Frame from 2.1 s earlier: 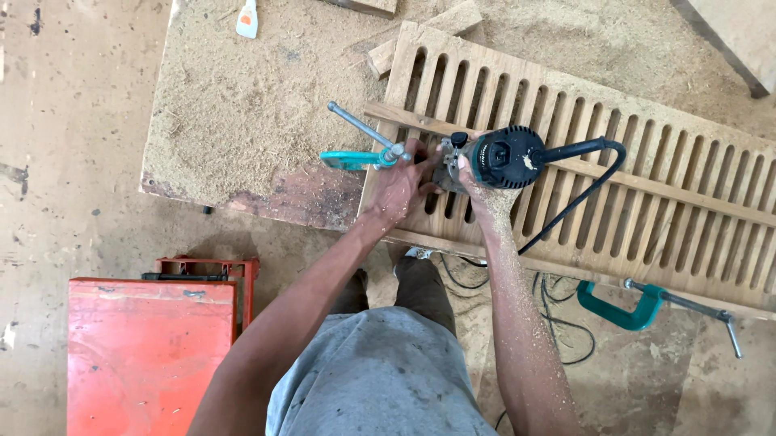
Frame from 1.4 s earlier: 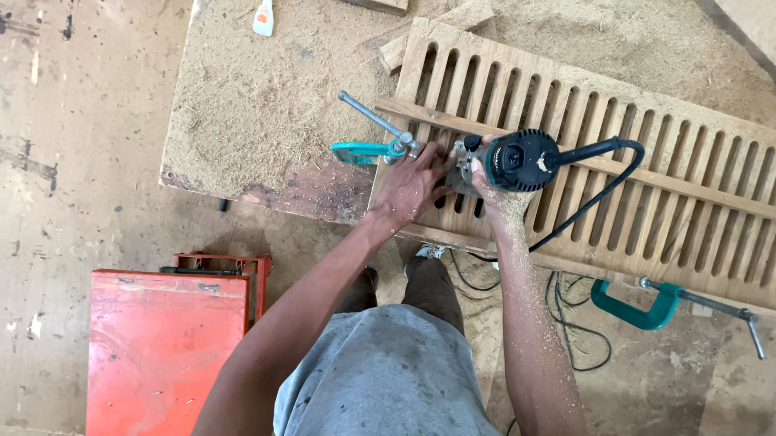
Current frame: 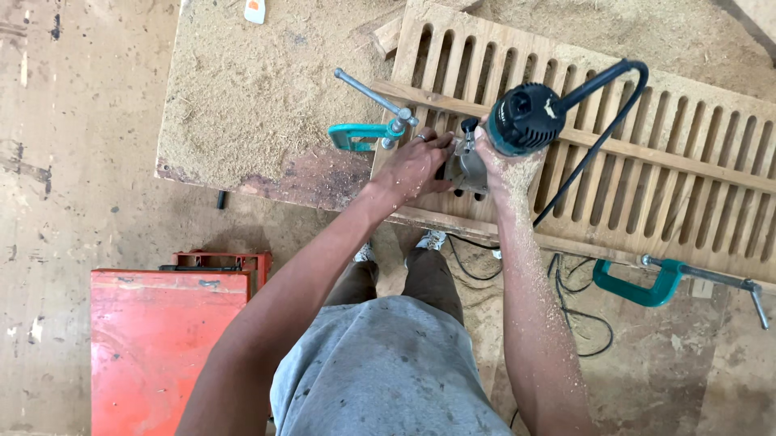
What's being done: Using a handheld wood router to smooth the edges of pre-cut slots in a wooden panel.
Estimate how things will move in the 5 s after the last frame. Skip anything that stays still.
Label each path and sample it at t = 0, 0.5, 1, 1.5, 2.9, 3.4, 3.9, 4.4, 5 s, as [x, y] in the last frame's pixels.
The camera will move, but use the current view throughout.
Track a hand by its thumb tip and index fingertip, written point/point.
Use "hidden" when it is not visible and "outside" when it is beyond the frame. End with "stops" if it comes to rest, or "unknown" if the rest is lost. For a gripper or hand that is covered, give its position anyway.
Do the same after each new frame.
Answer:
black and teal handheld wood router: [512, 131] [513, 110] [510, 102] [505, 97] [527, 101] [533, 113] [528, 148] [522, 166] [526, 161]
left hand: [448, 192]/[451, 150] [451, 181]/[443, 158] [457, 180]/[446, 156] [465, 173]/[454, 160] [491, 172]/[484, 148] [481, 187]/[476, 149] [467, 202]/[469, 158] [466, 202]/[467, 159] [465, 194]/[467, 152]
right hand: [480, 147]/[488, 115] [464, 103]/[518, 87] [471, 100]/[519, 81] [467, 89]/[494, 88] [501, 91]/[511, 82] [497, 104]/[511, 94] [481, 173]/[504, 127] [481, 162]/[500, 143] [486, 145]/[501, 144]

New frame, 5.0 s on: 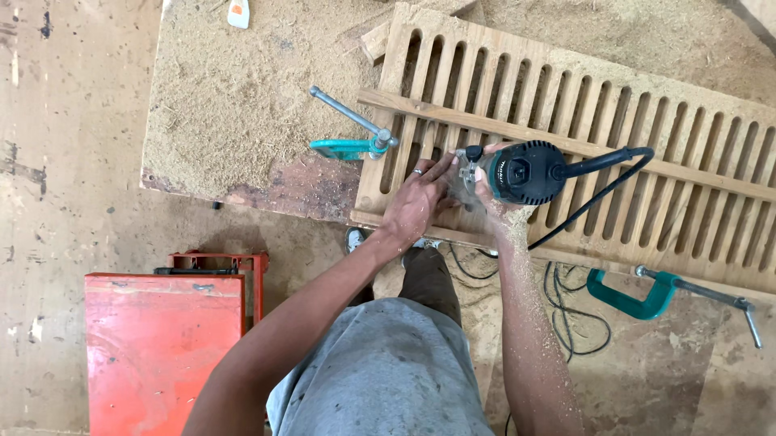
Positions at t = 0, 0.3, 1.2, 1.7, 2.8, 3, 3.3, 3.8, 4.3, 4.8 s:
black and teal handheld wood router: [515, 174] [516, 168] [521, 153] [522, 155] [522, 181] [520, 188] [521, 201] [519, 182] [517, 187] [514, 203]
left hand: [455, 205]/[457, 162] [456, 202]/[458, 159] [462, 186]/[463, 143] [462, 187]/[466, 143] [445, 223]/[461, 172] [451, 250]/[457, 177] [448, 249]/[460, 184] [452, 259]/[485, 231] [441, 258]/[456, 173] [446, 243]/[459, 172]
right hand: [473, 160]/[487, 160] [475, 163]/[487, 154] [480, 143]/[495, 130] [476, 145]/[494, 133] [469, 185]/[492, 164] [463, 186]/[498, 161] [462, 190]/[495, 164] [464, 177]/[502, 147] [464, 187]/[495, 158] [467, 201]/[494, 175]

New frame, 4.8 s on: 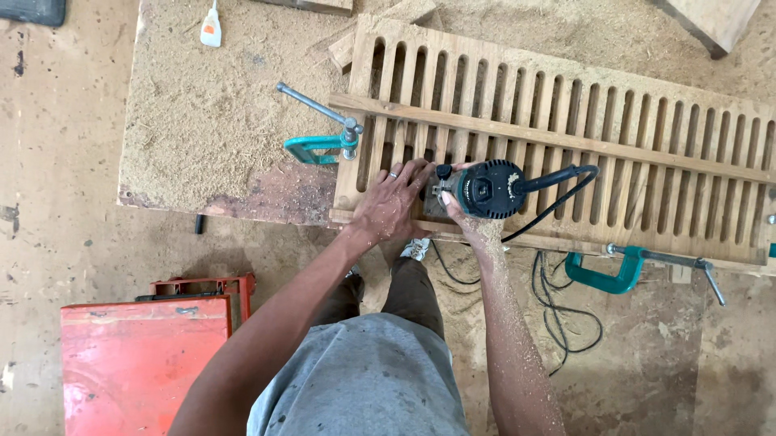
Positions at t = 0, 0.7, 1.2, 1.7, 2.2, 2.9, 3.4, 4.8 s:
black and teal handheld wood router: [483, 190] [480, 198] [478, 199] [474, 197] [480, 177] [486, 149] [486, 144] [483, 187]
left hand: [423, 237]/[429, 167] [426, 240]/[430, 172] [425, 241]/[429, 173] [423, 239]/[428, 169] [427, 204]/[428, 155] [425, 183]/[430, 149] [426, 177]/[432, 144] [430, 209]/[429, 185]
right hand: [438, 191]/[460, 164] [435, 195]/[456, 172] [432, 196]/[456, 172] [428, 189]/[450, 168] [426, 170]/[458, 143] [433, 148]/[460, 121] [439, 144]/[463, 119] [441, 187]/[459, 169]

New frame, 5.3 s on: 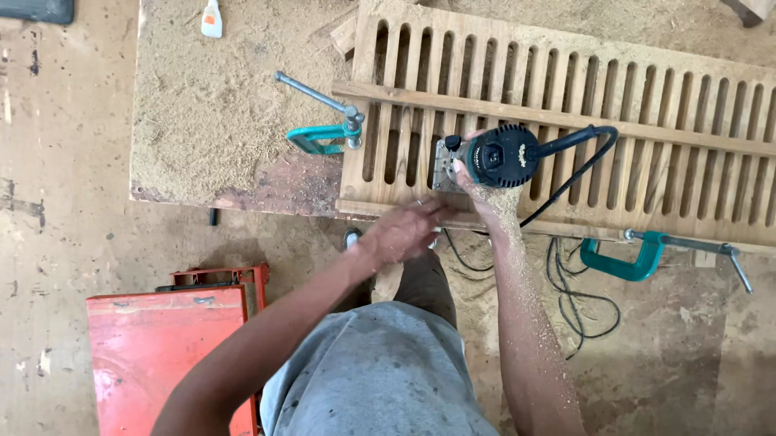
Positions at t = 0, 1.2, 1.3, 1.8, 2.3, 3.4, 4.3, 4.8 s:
black and teal handheld wood router: [492, 159] [485, 169] [485, 158] [490, 121] [494, 123] [493, 125] [493, 98] [501, 93]
left hand: [434, 236]/[452, 217] [433, 206]/[436, 157] [435, 197]/[438, 150] [437, 168]/[440, 126] [441, 166]/[447, 126] [447, 190]/[446, 156] [449, 175]/[444, 152] [468, 168]/[459, 151]
right hand: [448, 163]/[465, 143] [446, 165]/[458, 150] [445, 154]/[458, 139] [442, 125]/[471, 101] [456, 130]/[478, 102] [450, 129]/[468, 108] [449, 91]/[490, 85] [461, 81]/[487, 96]

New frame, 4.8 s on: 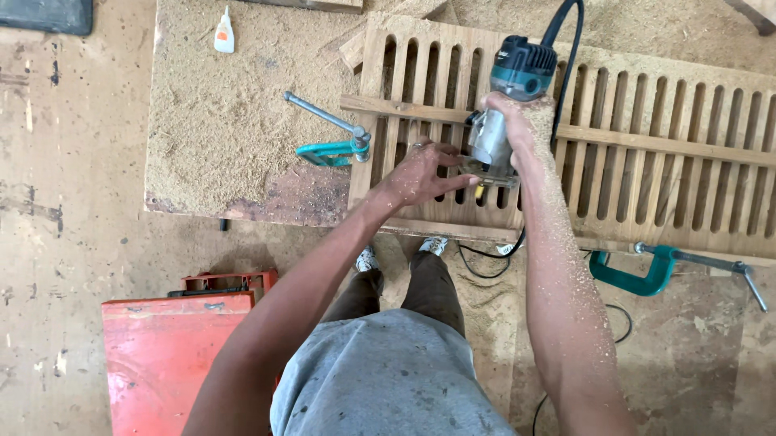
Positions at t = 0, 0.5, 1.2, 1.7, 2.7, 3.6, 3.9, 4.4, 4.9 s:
black and teal handheld wood router: [509, 105] [520, 107] [525, 114] [528, 142] [524, 166] [530, 147] [531, 146] [536, 145] [532, 172]
left hand: [475, 180]/[466, 162] [482, 183]/[470, 162] [481, 192]/[474, 160] [471, 206]/[474, 165] [461, 190]/[464, 159] [470, 185]/[470, 148] [470, 183]/[472, 148] [477, 185]/[472, 148] [469, 193]/[468, 172]
right hand: [469, 93]/[495, 106] [478, 108]/[503, 105] [489, 109]/[516, 102] [478, 148]/[505, 130] [478, 158]/[499, 143] [475, 130]/[500, 118] [479, 137]/[505, 118] [483, 139]/[514, 118] [477, 164]/[519, 137]

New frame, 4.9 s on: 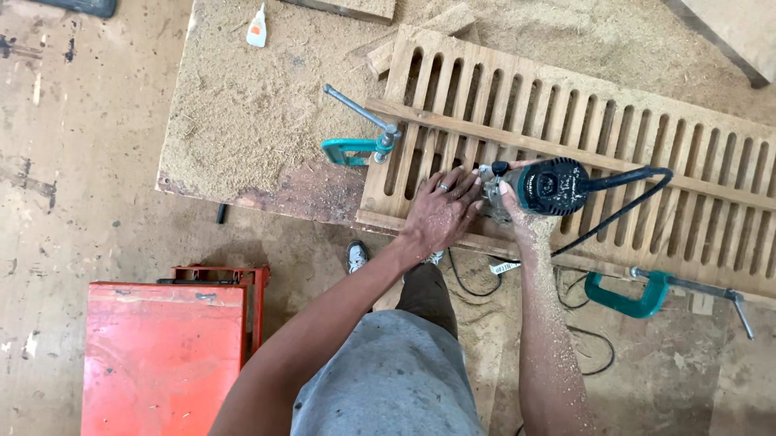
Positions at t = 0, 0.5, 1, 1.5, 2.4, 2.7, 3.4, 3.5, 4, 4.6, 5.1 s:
black and teal handheld wood router: [540, 189] [538, 190] [537, 181] [531, 202] [530, 215] [527, 216] [532, 179] [534, 175] [529, 200] [538, 169] [542, 168]
left hand: [479, 204]/[479, 184] [483, 253]/[493, 238] [442, 245]/[441, 225] [468, 249]/[479, 179] [469, 250]/[480, 185] [468, 250]/[476, 184] [471, 250]/[479, 171] [472, 251]/[479, 172] [475, 245]/[475, 187] [470, 194]/[479, 161] [481, 194]/[487, 159]
right hand: [487, 177]/[529, 155] [492, 179]/[520, 157] [487, 177]/[515, 156] [482, 192]/[513, 175] [487, 198]/[523, 180] [478, 196]/[516, 178] [485, 170]/[511, 149] [483, 168]/[510, 148] [485, 183]/[509, 167] [486, 156]/[526, 132] [491, 151]/[528, 132]

